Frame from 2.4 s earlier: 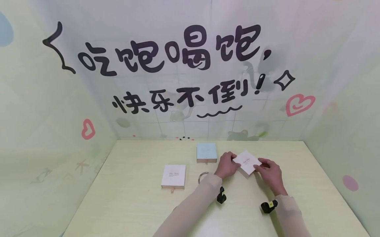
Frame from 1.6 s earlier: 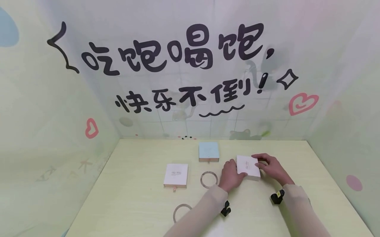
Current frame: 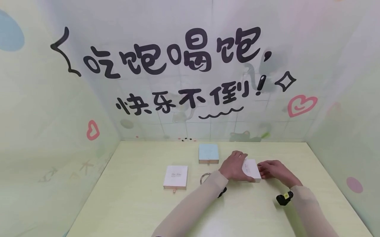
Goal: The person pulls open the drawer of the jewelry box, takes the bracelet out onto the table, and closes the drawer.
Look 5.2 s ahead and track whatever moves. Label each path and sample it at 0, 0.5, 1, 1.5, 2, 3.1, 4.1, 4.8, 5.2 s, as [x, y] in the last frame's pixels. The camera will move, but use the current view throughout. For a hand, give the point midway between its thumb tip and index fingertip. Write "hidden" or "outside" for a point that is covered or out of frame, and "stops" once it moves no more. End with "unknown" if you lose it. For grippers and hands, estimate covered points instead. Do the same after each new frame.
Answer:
right hand: [253, 165] [253, 170] [254, 171] [254, 171] [256, 171] [263, 171] [268, 171] [270, 169] [271, 170]

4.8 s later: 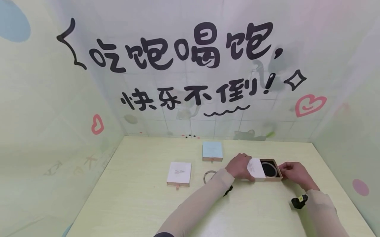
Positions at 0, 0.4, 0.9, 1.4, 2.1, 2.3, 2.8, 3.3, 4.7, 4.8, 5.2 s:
metal bangle bracelet: [269, 169] [269, 169] [269, 169] [269, 169] [270, 169] [268, 168] [267, 167] [271, 167] [258, 202] [257, 203] [255, 205]
right hand: [275, 169] [276, 170] [275, 167] [268, 164] [259, 169] [258, 169] [258, 169] [261, 169] [247, 201] [246, 203] [246, 205]

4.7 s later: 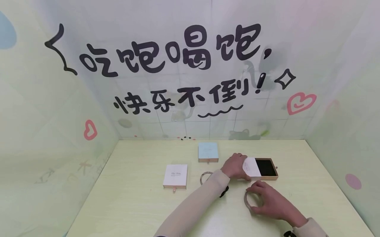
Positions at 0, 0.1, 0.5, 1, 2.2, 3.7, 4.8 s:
right hand: [243, 200] [243, 202] [242, 204] [243, 202] [265, 159] [270, 168] [265, 169]

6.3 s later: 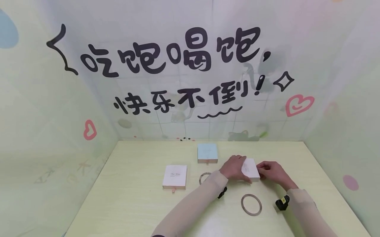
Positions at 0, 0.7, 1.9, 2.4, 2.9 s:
left hand: [243, 169] [237, 165] [234, 167] [231, 163] [231, 161]
right hand: [252, 169] [249, 157] [246, 163] [248, 167] [248, 172]

